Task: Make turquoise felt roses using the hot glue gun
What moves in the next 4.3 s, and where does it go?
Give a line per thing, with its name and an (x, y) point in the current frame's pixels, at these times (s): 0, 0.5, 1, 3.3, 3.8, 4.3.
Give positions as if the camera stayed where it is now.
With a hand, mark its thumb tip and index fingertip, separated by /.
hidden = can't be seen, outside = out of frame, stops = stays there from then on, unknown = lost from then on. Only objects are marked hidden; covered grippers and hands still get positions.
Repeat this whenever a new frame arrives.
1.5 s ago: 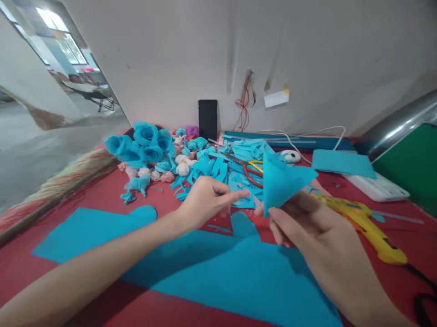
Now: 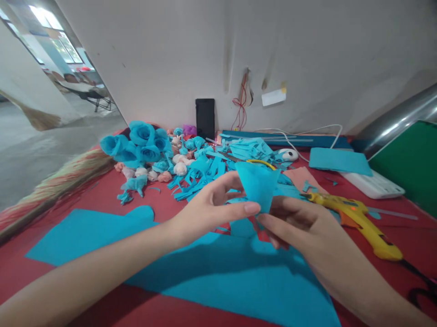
turquoise felt rose on a wire stem: (258, 186) (254, 191) (258, 193) (273, 231) (285, 233) (282, 224)
left hand: (258, 205)/(254, 192) (244, 194)/(243, 196) (251, 202)/(246, 209) (270, 242)/(256, 277) (285, 238)/(262, 271) unknown
right hand: (253, 214)/(260, 224) (251, 218)/(258, 228) (255, 216)/(267, 232) unknown

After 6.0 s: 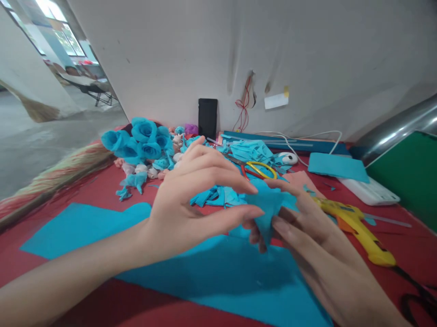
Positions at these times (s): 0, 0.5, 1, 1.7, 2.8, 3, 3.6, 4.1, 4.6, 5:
turquoise felt rose on a wire stem: (268, 207) (324, 169) (353, 146) (342, 150) (285, 194) (274, 207) (269, 225) (275, 195) (296, 191) (292, 194)
left hand: (262, 212)/(252, 197) (269, 231)/(277, 239) (263, 233)/(260, 235) (238, 187)/(239, 193) (239, 185)/(248, 192) (244, 178)/(243, 201) (249, 204)/(237, 226) (242, 184)/(241, 203) (253, 203)/(268, 206) (262, 215)/(259, 231)
right hand: (272, 213)/(268, 184) (315, 178)/(309, 178) (339, 162)/(325, 167) (332, 161)/(332, 165) (276, 202)/(283, 178) (271, 213)/(276, 187) (273, 223)/(263, 206) (271, 209)/(269, 188) (277, 205)/(277, 190) (263, 210)/(270, 209)

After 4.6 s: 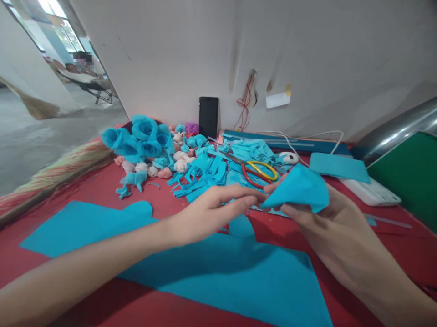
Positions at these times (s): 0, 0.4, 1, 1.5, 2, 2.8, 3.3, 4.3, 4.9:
turquoise felt rose on a wire stem: (300, 190) (296, 194) (346, 160) (393, 145) (394, 146) (392, 146) (351, 173) (280, 221) (280, 223)
left hand: (255, 202)/(271, 206) (264, 214)/(261, 231) (263, 213)/(261, 228) (254, 215)/(247, 218) (246, 203)/(246, 204) (221, 175)/(227, 175) (229, 178)/(239, 170) (248, 209)/(251, 219) (250, 209)/(264, 209)
right hand: (280, 204)/(281, 189) (266, 209)/(273, 209) (313, 176)/(322, 184) (349, 154)/(365, 170) (347, 158)/(361, 177) (343, 160)/(354, 171) unknown

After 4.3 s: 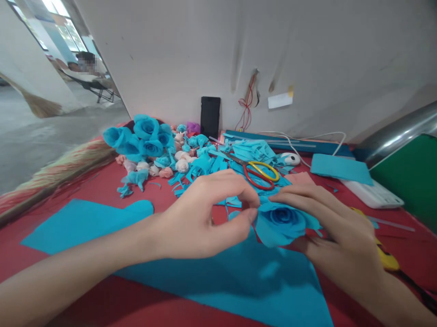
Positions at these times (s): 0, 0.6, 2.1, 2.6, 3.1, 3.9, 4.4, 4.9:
turquoise felt rose on a wire stem: (283, 223) (283, 224) (285, 235) (277, 237) (291, 225) (282, 217) stops
left hand: (252, 209)/(255, 220) (253, 209)/(267, 210) (271, 226)/(270, 226) (260, 214)/(265, 222) (252, 218)/(271, 223) (279, 236)/(263, 228) (270, 214)/(261, 217) (259, 213)/(265, 225)
right hand: (281, 218)/(274, 205) (289, 213)/(277, 201) unknown

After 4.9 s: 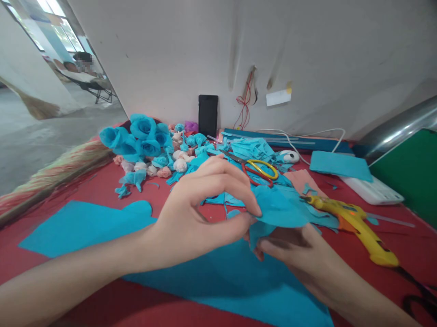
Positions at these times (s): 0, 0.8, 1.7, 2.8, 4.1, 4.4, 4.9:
turquoise felt rose on a wire stem: (277, 213) (282, 231) (304, 243) (295, 256) (297, 259) (294, 242) (277, 219)
left hand: (254, 212)/(259, 226) (264, 231)/(272, 260) (261, 214)/(259, 232) (261, 245)/(264, 252) (259, 229)/(269, 236) (257, 228)/(275, 205) (267, 230)/(271, 202)

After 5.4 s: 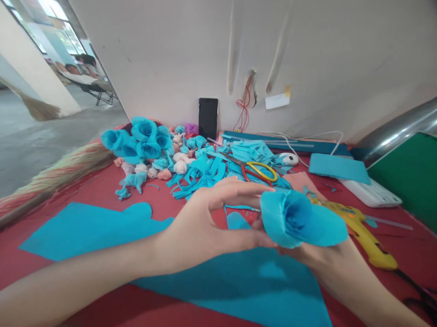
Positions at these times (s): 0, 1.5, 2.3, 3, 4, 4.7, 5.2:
turquoise felt rose on a wire stem: (297, 220) (298, 258) (296, 260) (289, 248) (289, 220) (278, 230) (273, 226)
left hand: (274, 246)/(279, 196) (280, 232)/(268, 237) (281, 239)/(275, 254) (268, 213)/(268, 220) (267, 210)/(259, 212) (262, 206)/(251, 210) (253, 195)/(254, 196)
right hand: (267, 233)/(271, 238) (284, 235)/(271, 217) (288, 227)/(268, 224) (277, 229)/(266, 224) (279, 225)/(277, 223) (272, 222)/(264, 221) (272, 224)/(263, 221)

